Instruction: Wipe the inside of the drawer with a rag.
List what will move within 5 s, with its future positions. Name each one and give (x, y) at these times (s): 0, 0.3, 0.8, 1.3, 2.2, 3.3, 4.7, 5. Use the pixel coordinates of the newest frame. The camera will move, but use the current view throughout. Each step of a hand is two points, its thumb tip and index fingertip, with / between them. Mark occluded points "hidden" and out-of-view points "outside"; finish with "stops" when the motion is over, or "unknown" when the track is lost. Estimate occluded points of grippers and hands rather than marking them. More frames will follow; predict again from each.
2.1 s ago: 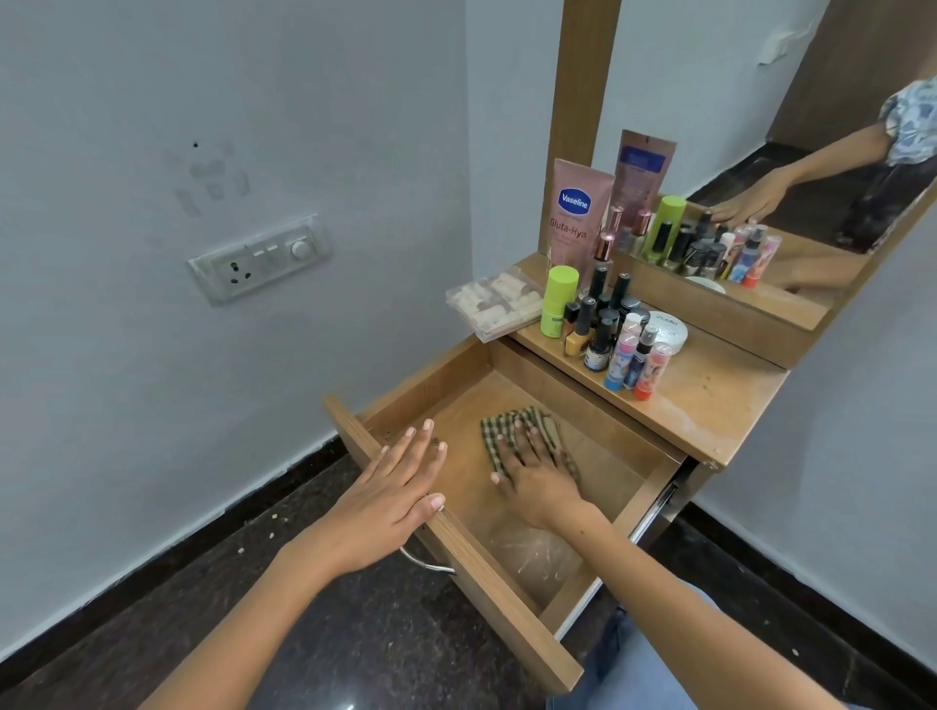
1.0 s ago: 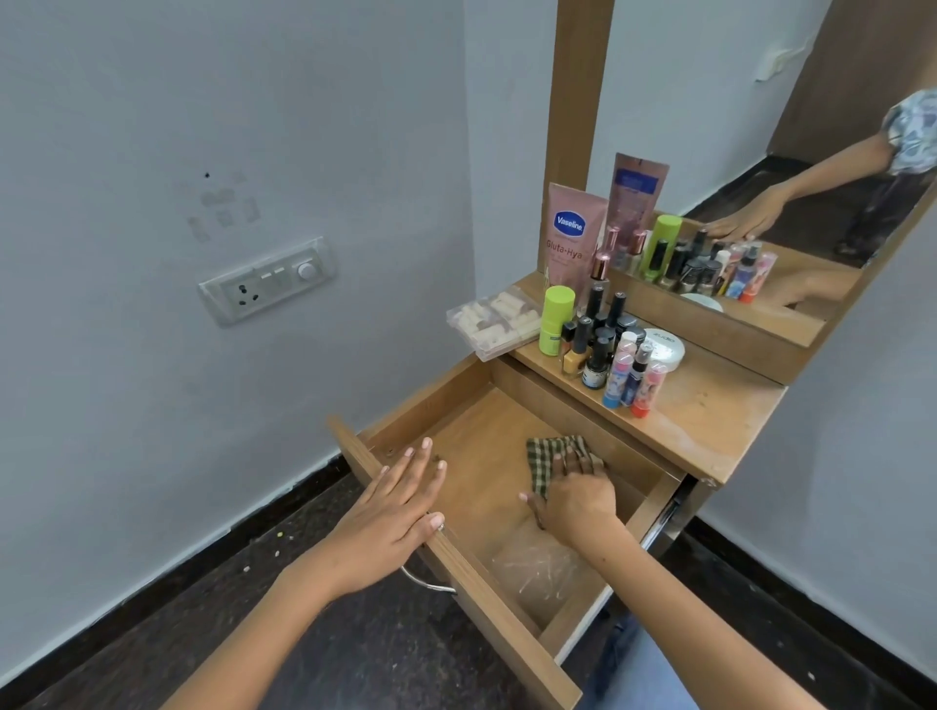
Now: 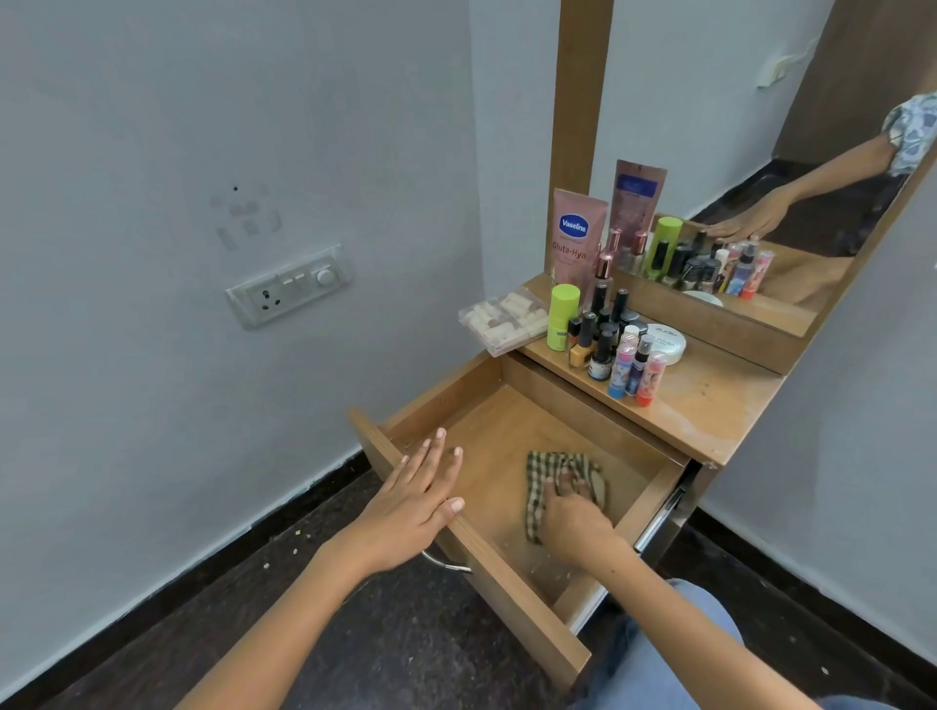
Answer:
green checkered rag: (561, 486) (536, 480) (556, 490) (575, 493) (595, 469) (490, 493) (502, 512) (507, 523)
left hand: (467, 504)/(466, 447) (490, 539)/(484, 470) (490, 542)/(484, 473) (492, 544)/(488, 475) (492, 546)/(488, 475) (490, 545)/(466, 468) stops
right hand: (547, 513)/(547, 470) (529, 504)/(524, 459) (522, 515)/(551, 470) (548, 524)/(572, 503) (548, 485)/(597, 459) (499, 523)/(455, 501) (511, 531)/(489, 494) (533, 529)/(523, 516)

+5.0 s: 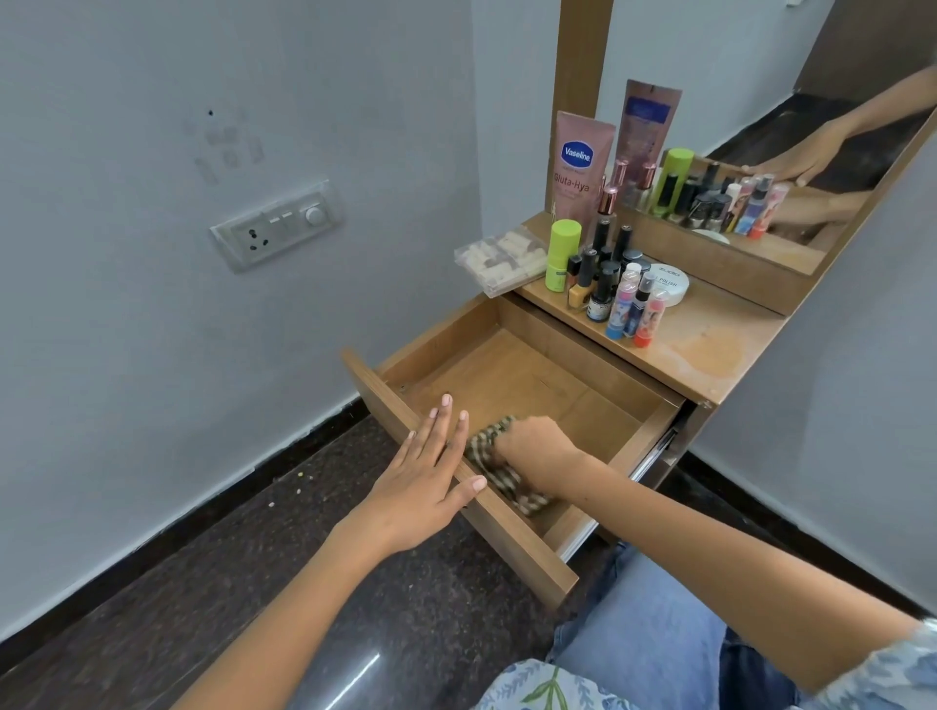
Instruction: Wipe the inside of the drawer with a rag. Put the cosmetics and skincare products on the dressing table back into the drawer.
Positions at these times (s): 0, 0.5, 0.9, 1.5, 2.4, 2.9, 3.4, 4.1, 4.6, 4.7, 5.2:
green checkered rag: (502, 461) (590, 421) (587, 403) (579, 407) (721, 321) (724, 317) (734, 318) stops
pink lip balm with red cap: (649, 321) (649, 321) (649, 321) (649, 321) (649, 321) (649, 321) (649, 321) (658, 332) (593, 346) (583, 343) (576, 345)
pink lip balm with blue cap: (619, 312) (619, 312) (619, 312) (619, 312) (619, 312) (619, 312) (619, 312) (619, 312) (619, 312) (619, 312) (637, 323)
left hand: (485, 479)/(466, 410) (484, 477)/(466, 408) (484, 479)/(466, 409) (487, 477)/(470, 407) (713, 401)/(716, 331) (721, 387)/(716, 335) (680, 392)/(683, 339) (643, 365)/(634, 323) (600, 356)/(601, 333) (593, 355)/(594, 333) (585, 363)/(580, 334)
right hand: (528, 467)/(518, 455) (597, 435)/(591, 430) (530, 426)/(562, 389) (578, 428)/(567, 421) (739, 338)/(717, 333) (716, 359)/(732, 317) (692, 386)/(697, 346) (654, 331)/(672, 326) (627, 321)/(632, 289) (630, 318)/(641, 272) (625, 331)/(632, 319)

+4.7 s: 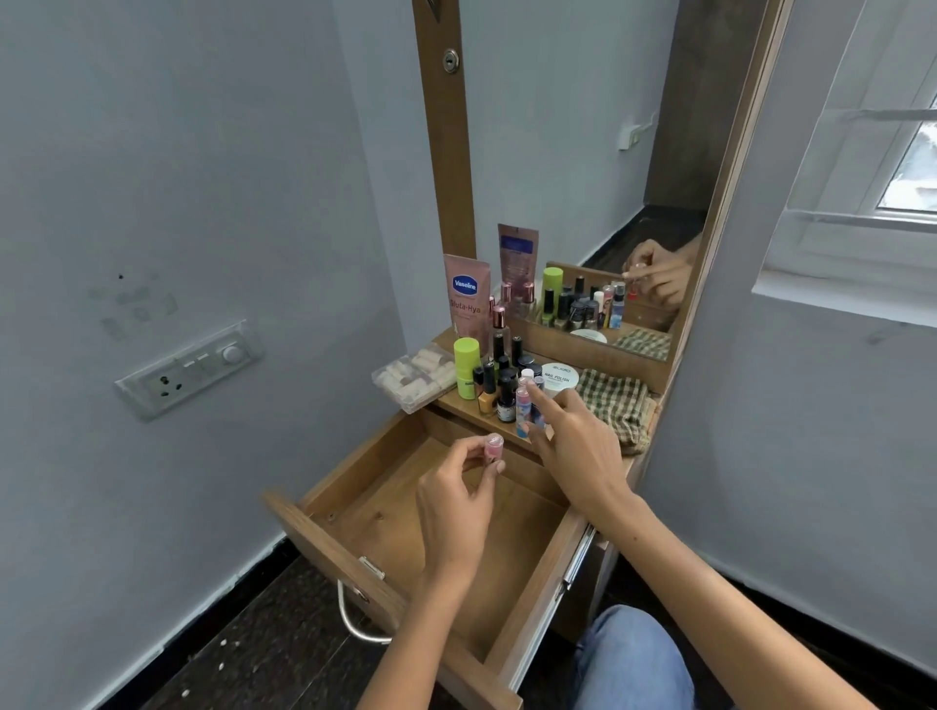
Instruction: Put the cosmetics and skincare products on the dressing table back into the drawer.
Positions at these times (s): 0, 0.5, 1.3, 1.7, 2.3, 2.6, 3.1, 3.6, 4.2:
pink lip balm with red cap: (492, 449) (486, 453) (487, 488) (503, 492) (527, 509) (527, 510) (531, 511) (529, 507) (533, 516)
pink lip balm with blue cap: (523, 414) (536, 424) (543, 521) (547, 519) stops
left hand: (502, 460)/(498, 440) (497, 469)/(486, 442) (494, 496)/(492, 478) (510, 504)/(509, 483) (523, 520)/(530, 503) (522, 522)/(529, 505) (527, 524)/(536, 501) (532, 526)/(538, 489) (507, 417)/(505, 372)
right hand: (530, 420)/(531, 378) (527, 433)/(530, 422) (547, 491)/(541, 478) (555, 496)/(540, 481) (550, 503)/(541, 492) (552, 509)/(540, 504) (550, 507)/(541, 500) (547, 494)/(538, 488) (540, 423)/(541, 406)

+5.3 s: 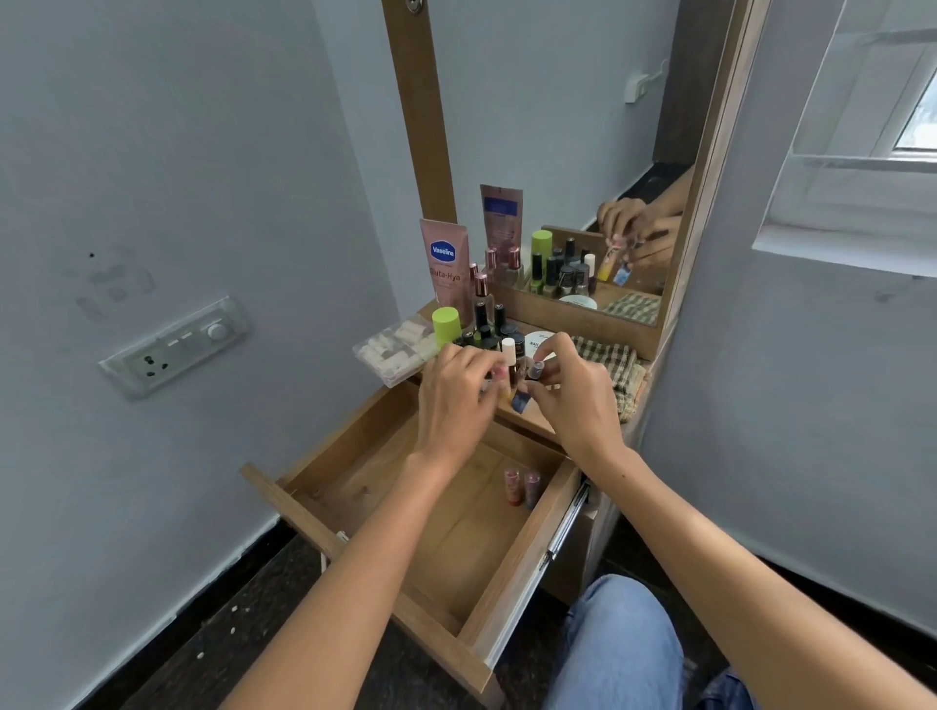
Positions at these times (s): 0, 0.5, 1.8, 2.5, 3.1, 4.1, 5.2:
pink lip balm with yellow cap: (502, 381) (458, 446) (480, 471) stops
small blue spray bottle: (526, 391) (495, 452) (496, 478) stops
small bottle with short black cap: (459, 352) (459, 352) (459, 352) (459, 352) (459, 352) (448, 362) (472, 456)
left hand: (498, 375)/(496, 358) (462, 446)/(462, 430) (481, 476)/(486, 456) (488, 471)/(492, 451) (447, 419)/(450, 388) (454, 370)/(443, 357) (481, 461)/(478, 451)
right hand: (522, 388)/(537, 364) (496, 446)/(498, 426) (501, 470)/(497, 442) (500, 457)/(497, 449) (513, 448)/(511, 437) (503, 423)/(497, 418) (501, 433)/(493, 429)

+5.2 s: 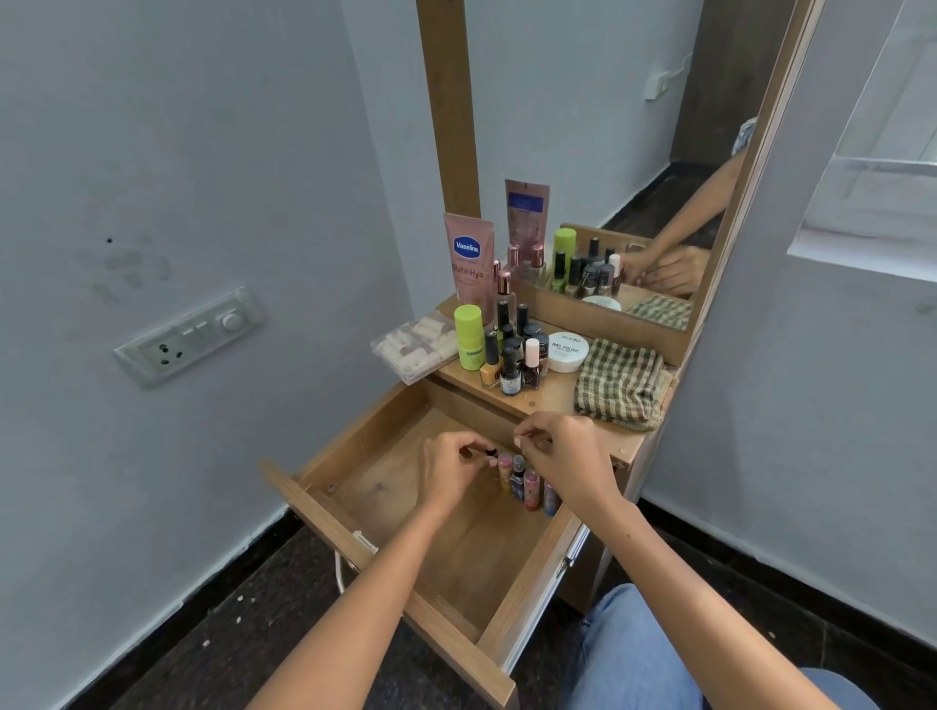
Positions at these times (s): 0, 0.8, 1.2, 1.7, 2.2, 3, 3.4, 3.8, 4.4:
black-capped nail polish with white label: (509, 375) (509, 375) (509, 375) (512, 374) (482, 422) (497, 503) (507, 510) (517, 512) (514, 511)
dark nail polish with white cap: (531, 363) (531, 363) (531, 363) (530, 362) (526, 395) (533, 516) stops
left hand: (500, 463)/(496, 453) (477, 446)/(485, 413) (485, 392)/(494, 341) (515, 383)/(510, 362) (485, 420)/(476, 402) (502, 505)/(503, 484) (507, 512)/(513, 495) (516, 511)/(523, 496) (511, 500)/(521, 474)
right hand: (523, 436)/(515, 432) (528, 425)/(521, 416) (542, 387)/(532, 366) (542, 376)/(542, 340) (530, 389)/(535, 374) (533, 504)/(521, 497) (537, 506)/(523, 498) (538, 507)/(525, 492) (545, 477)/(534, 474)

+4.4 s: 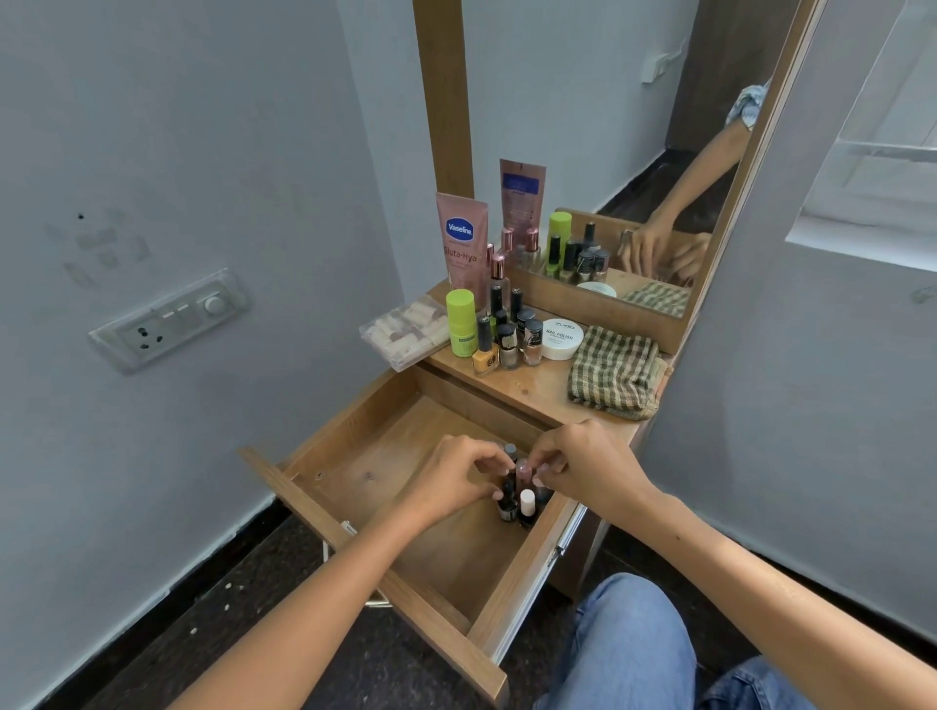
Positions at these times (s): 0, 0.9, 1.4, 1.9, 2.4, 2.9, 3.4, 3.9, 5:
orange nail polish with black cap: (485, 351) (472, 371) (447, 435) (446, 462) (457, 476) (466, 481) stops
taupe nail polish with black cap: (508, 348) (505, 347) (498, 385) (486, 482) stops
nude pink nail polish with dark cap: (533, 343) (533, 343) (533, 343) (533, 343) (533, 343) (533, 343) (533, 343) (533, 343) (546, 367)
clear nail polish with dark cap: (526, 322) (526, 322) (526, 322) (526, 322) (526, 322) (526, 322) (526, 322) hidden (510, 363)
left hand: (504, 490)/(514, 463) (473, 369)/(464, 346) (455, 424)/(447, 401) (455, 453)/(453, 433) (464, 470)/(464, 449) (477, 473)/(475, 453) (480, 469)/(478, 445) (489, 390)/(484, 358) (510, 372)/(500, 357)
right hand: (538, 467)/(527, 463) (509, 354)/(502, 330) (497, 390)/(498, 364) (482, 482)/(473, 456) (486, 489)/(481, 469) (504, 441)/(497, 441) (519, 429)/(510, 427) (528, 367)/(527, 321) (542, 370)/(540, 352)

